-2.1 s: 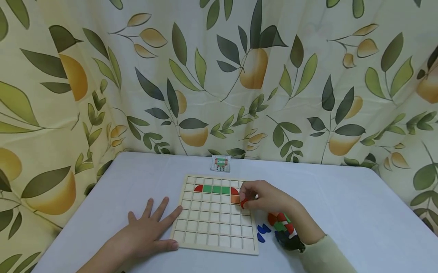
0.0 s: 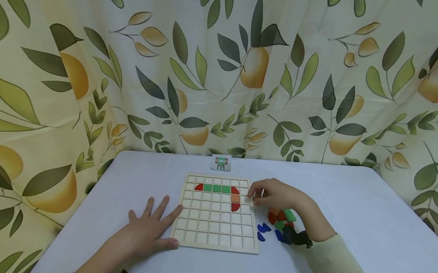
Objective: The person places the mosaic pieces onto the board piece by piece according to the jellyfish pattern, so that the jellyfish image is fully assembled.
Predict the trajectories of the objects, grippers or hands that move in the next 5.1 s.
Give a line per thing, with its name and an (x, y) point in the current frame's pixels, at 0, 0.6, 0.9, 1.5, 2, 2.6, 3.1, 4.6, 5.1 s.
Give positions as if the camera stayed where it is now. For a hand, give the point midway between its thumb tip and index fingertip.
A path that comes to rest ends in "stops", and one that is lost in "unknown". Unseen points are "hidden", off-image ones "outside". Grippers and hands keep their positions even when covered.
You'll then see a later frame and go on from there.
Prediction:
green square piece: hidden (257, 200) (256, 200) (254, 199) (245, 200) (238, 202) (233, 202) (225, 207) (226, 207)
right hand: (259, 201) (266, 201) (264, 200) (262, 197) (253, 198) (246, 200) (243, 202) (238, 207) (260, 198)

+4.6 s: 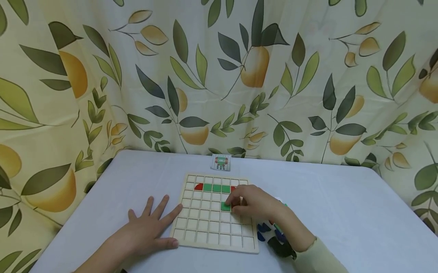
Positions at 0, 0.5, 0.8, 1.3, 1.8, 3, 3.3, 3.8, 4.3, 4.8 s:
green square piece: (289, 215) (289, 215) (289, 215) (284, 209) (276, 205) (264, 193) (261, 189) (249, 192) (238, 199) (234, 201)
right hand: (238, 206) (259, 198) (282, 202) (290, 211) (283, 207) (269, 197) (266, 191) (253, 192) (244, 197) (240, 199)

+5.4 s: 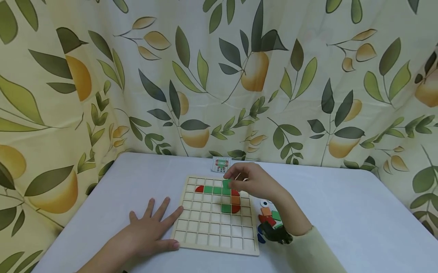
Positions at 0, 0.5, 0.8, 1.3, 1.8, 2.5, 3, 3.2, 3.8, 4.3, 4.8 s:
green square piece: (227, 184) (214, 200) (215, 207) stops
green square piece: (276, 215) (276, 215) (276, 215) (276, 215) (276, 215) (276, 215) (277, 208) (279, 203) (278, 200) (272, 193) (260, 188)
right hand: (234, 183) (222, 199) (223, 205) (225, 206) (228, 206) (271, 200) (285, 205) (286, 200) (288, 201) (281, 193) (267, 187)

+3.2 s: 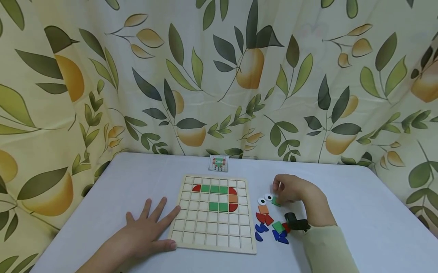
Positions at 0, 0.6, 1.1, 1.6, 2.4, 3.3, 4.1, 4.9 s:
green square piece: (276, 201) (275, 198) (269, 191) (257, 186) (232, 192) (217, 206) (202, 205) (203, 205)
right hand: (283, 198) (285, 199) (278, 190) (265, 185) (240, 191) (229, 204) (217, 209) (254, 207)

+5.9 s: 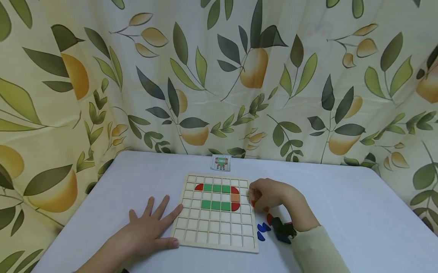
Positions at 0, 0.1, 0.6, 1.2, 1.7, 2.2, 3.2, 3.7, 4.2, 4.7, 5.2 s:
red quarter-circle piece: (254, 203) (250, 197) (232, 196) (209, 203) (195, 201) stops
right hand: (261, 204) (255, 200) (237, 196) (216, 201) (202, 200) (202, 201) (208, 203) (244, 183) (271, 200) (270, 207) (270, 208)

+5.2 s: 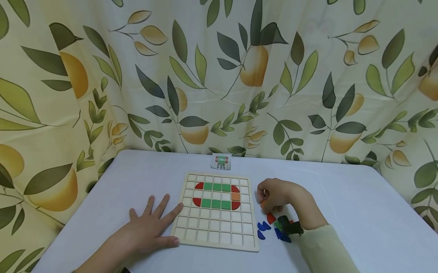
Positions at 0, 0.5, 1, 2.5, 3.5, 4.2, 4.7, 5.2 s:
orange square piece: (264, 203) (250, 189) (233, 189) (208, 194) (196, 193) stops
right hand: (270, 207) (256, 189) (241, 186) (217, 191) (210, 194) (258, 183) (264, 189) (268, 197)

